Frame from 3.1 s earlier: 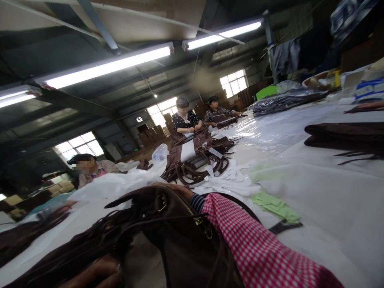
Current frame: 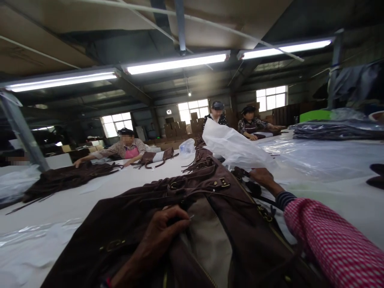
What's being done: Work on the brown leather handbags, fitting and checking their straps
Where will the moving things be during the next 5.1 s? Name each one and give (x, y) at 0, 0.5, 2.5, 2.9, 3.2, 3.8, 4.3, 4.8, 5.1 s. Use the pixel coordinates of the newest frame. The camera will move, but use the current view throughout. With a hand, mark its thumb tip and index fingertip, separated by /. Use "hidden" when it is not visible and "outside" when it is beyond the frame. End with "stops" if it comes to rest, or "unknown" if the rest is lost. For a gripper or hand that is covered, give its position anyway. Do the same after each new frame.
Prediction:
brown leather handbag: (198, 232) (194, 254) outside outside outside outside outside outside outside
folded brown leather strap: (245, 178) (250, 176) (228, 195) (244, 238) (239, 233) (238, 235) (236, 241) (235, 243) (223, 249)
left hand: (190, 220)/(189, 225) (193, 224)/(193, 226) (187, 224)/(190, 224) (188, 227)/(190, 227) (192, 228)/(193, 226) (189, 232)/(191, 230) (193, 227)/(194, 225) (188, 223)/(193, 220) (183, 220)/(187, 221)
right hand: (250, 173)/(248, 174) (253, 177)/(252, 177) (244, 168)/(252, 177) (221, 200)/(219, 187) (213, 196)/(215, 189) (205, 195)/(209, 193) (213, 211)/(204, 207) (205, 201)/(209, 204) (182, 213)/(189, 206)

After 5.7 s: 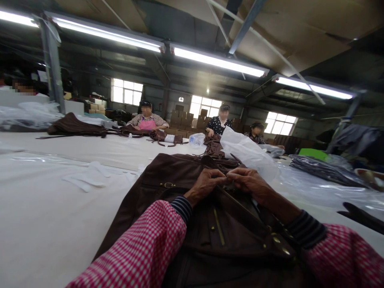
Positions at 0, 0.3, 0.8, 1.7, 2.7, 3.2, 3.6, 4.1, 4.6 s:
brown leather handbag: (222, 222) (223, 223) (222, 222) (221, 223) (231, 225) (239, 220) (236, 214) (232, 215) (219, 208)
folded brown leather strap: (255, 202) (256, 202) (255, 202) (242, 187) (243, 185) (240, 170) hidden hidden hidden
left hand: (231, 180)/(227, 184) (231, 180)/(229, 183) (229, 180)/(228, 184) (230, 181)/(226, 183) (230, 191)/(234, 194) (232, 171)/(238, 174) (235, 163)/(241, 167) (234, 161)/(229, 165) unknown
right hand: (228, 174)/(229, 180) (228, 175)/(230, 181) (228, 177)/(230, 181) (227, 170)/(226, 166) (255, 195)/(253, 182) (246, 182)/(243, 171) (227, 179)/(230, 180) (246, 174)/(242, 176) (230, 170)/(227, 172)

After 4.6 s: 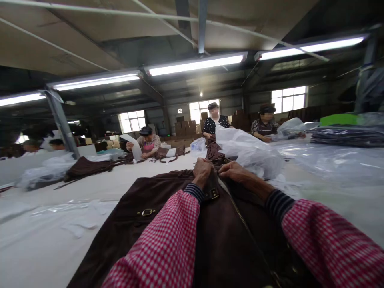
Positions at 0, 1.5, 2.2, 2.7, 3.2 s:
brown leather handbag: (216, 228) (217, 229) (213, 256) (209, 285) (207, 263)
right hand: (221, 177)/(219, 180) (240, 210)/(248, 221) (291, 273)/(279, 264) outside (252, 219)/(249, 216)

